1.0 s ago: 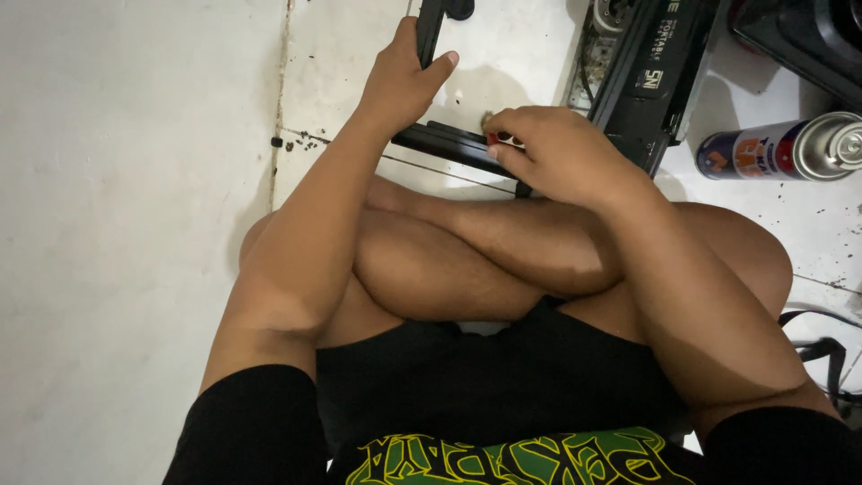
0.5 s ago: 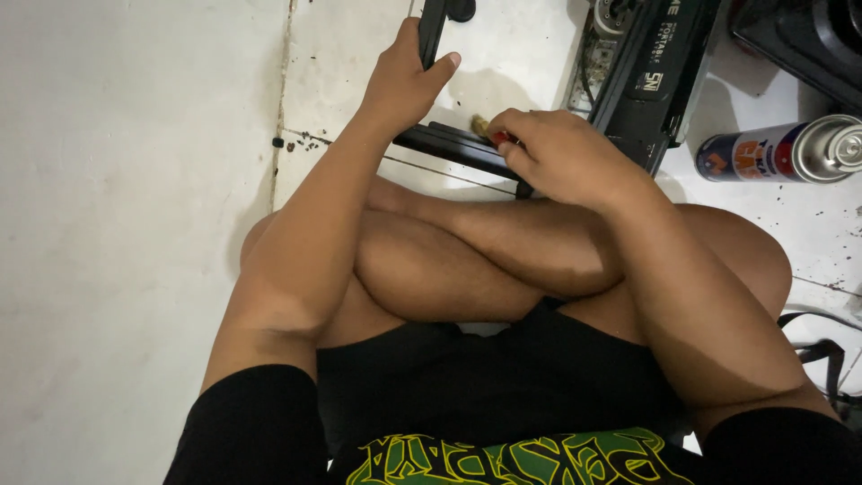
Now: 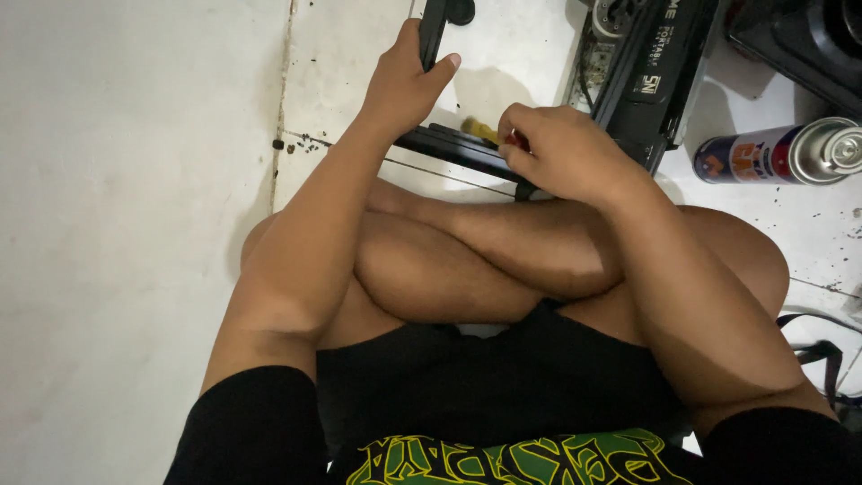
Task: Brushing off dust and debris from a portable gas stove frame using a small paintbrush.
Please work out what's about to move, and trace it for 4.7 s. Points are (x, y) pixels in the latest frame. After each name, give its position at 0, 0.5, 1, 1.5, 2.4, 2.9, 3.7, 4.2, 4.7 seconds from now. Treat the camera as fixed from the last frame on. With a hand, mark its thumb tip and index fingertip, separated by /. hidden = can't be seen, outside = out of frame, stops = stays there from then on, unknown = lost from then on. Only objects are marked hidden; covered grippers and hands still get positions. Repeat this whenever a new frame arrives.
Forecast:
black rectangular stove frame: (519, 63) (511, 43) (513, 39) (513, 37) (519, 25) (520, 18) outside (515, 25) (528, 9)
small yellow paintbrush with red tip: (493, 135) (504, 103) (517, 103) (542, 97) (488, 60) (498, 34) (490, 42) outside (528, 9)
left hand: (450, 60)/(432, 41) (436, 22)/outside (445, 33)/(440, 2) (438, 28)/outside (430, 20)/(435, 23) (423, 12)/(429, 4) outside (440, 13)/(436, 36) outside/(452, 20)
right hand: (509, 152)/(511, 143) (515, 123)/(525, 102) (540, 106)/(533, 94) (578, 94)/(565, 82) (528, 108)/(518, 69) (550, 88)/(535, 44) (531, 86)/(507, 48) (551, 33)/outside (557, 32)/(559, 7)

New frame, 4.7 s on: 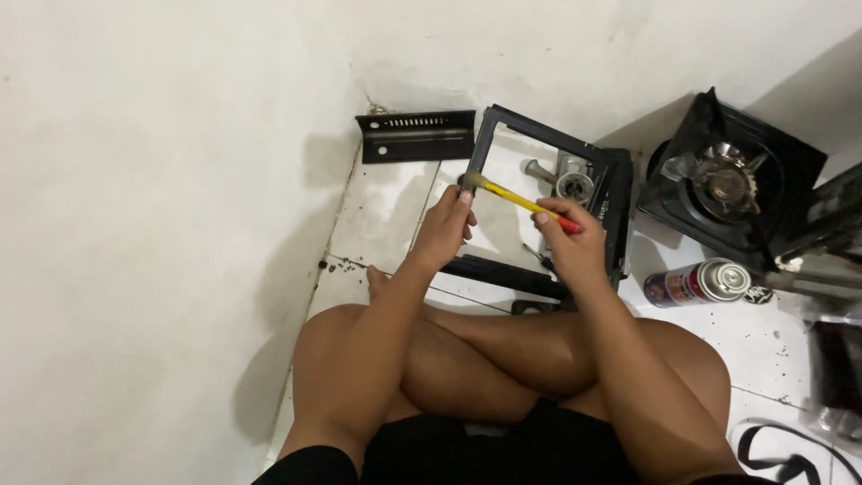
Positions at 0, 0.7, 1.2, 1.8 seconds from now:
black rectangular stove frame: (523, 202) (531, 189) (533, 187) (513, 158)
small yellow paintbrush with red tip: (523, 202) (519, 200) (566, 165) (564, 179)
left hand: (464, 192)/(473, 201) (464, 179)/(474, 186) (465, 182)/(475, 187) (456, 172)/(466, 175)
right hand: (541, 217)/(542, 203) (532, 219)/(532, 207) (573, 188)/(579, 174) (577, 198)/(577, 189)

